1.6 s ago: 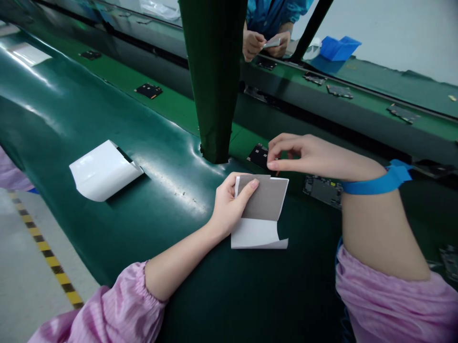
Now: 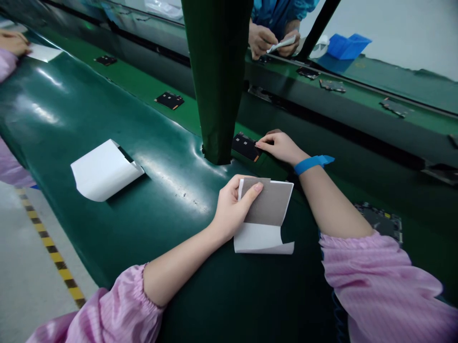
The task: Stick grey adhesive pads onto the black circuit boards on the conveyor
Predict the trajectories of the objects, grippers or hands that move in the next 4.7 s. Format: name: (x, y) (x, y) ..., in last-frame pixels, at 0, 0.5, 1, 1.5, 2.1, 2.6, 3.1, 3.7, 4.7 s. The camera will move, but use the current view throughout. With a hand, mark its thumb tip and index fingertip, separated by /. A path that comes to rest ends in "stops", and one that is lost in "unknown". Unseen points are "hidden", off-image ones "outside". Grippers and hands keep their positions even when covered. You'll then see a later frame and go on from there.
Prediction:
grey adhesive pad sheet with white backing: (264, 212) (266, 214) (265, 214) (267, 215) (264, 213) (268, 220) (270, 240) (268, 225) (273, 223)
black circuit board: (303, 181) (324, 191) (403, 214) (426, 257) stops
black circuit board: (245, 147) (245, 147) (245, 147) (245, 147) (319, 167) (450, 268) stops
left hand: (262, 183)/(258, 185) (262, 183)/(257, 186) (264, 185)/(257, 185) (264, 185)/(259, 185) (263, 186)/(260, 187) (271, 192)/(264, 193) (286, 213)/(275, 210) (278, 199)/(269, 194) (279, 198)/(264, 195)
right hand: (255, 145)/(256, 150) (305, 177)/(305, 164) (380, 219)/(393, 196) (286, 182)/(292, 168) (304, 170)/(324, 153) (309, 176)/(296, 175) (299, 209)/(296, 216) (287, 202)/(298, 172) (301, 196)/(299, 175)

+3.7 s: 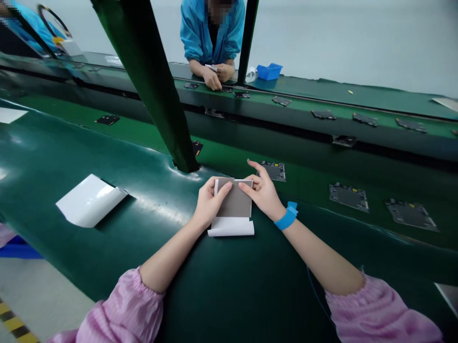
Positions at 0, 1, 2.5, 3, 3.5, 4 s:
black circuit board: (196, 149) (196, 149) (196, 149) (230, 156) (320, 182) (320, 182)
right hand: (239, 183)/(246, 162) (246, 176)/(247, 164) (238, 156)/(240, 149) (251, 164)/(255, 152) (247, 155)/(249, 151) (233, 174)/(241, 178)

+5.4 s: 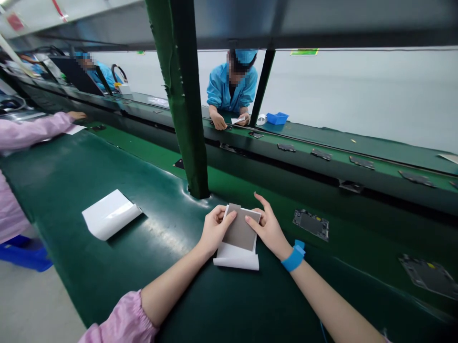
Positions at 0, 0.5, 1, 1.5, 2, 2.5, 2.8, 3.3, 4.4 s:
black circuit board: (180, 164) (180, 164) (180, 164) (180, 164) (180, 164) (180, 164) (180, 164) (180, 164) (235, 190)
right hand: (246, 214)/(252, 194) (245, 215)/(250, 195) (245, 215)/(249, 196) (245, 215)/(249, 196) (245, 216)/(249, 196) (253, 208)/(254, 196) (237, 181)/(243, 184) (232, 181)/(235, 184) (248, 185)/(253, 181)

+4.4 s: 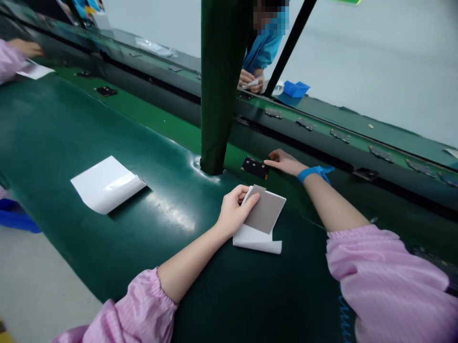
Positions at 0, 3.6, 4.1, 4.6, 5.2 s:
grey adhesive pad sheet with white backing: (260, 217) hidden (301, 254) (288, 253) (287, 249)
black circuit board: (255, 169) (386, 236) (386, 236) hidden hidden

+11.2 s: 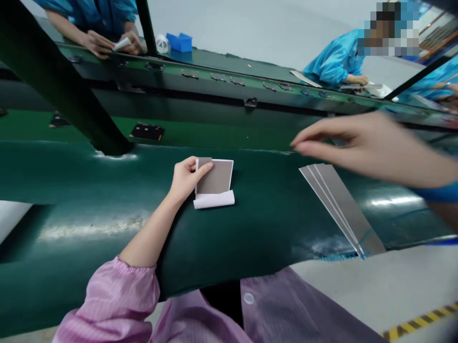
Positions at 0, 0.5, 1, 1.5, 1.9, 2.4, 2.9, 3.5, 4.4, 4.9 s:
grey adhesive pad sheet with white backing: (214, 182) (215, 186) (189, 169) stops
black circuit board: (147, 132) (147, 132) (147, 132) (147, 132) (147, 132) (184, 127) (210, 127) (219, 129) stops
black circuit board: (59, 120) (59, 120) (59, 120) (59, 120) (59, 120) (59, 120) (59, 120) (59, 120) (59, 120) (162, 119)
left hand: (213, 164)/(208, 167) (215, 166)/(211, 171) (180, 146)/(183, 154) (182, 147)/(184, 156) stops

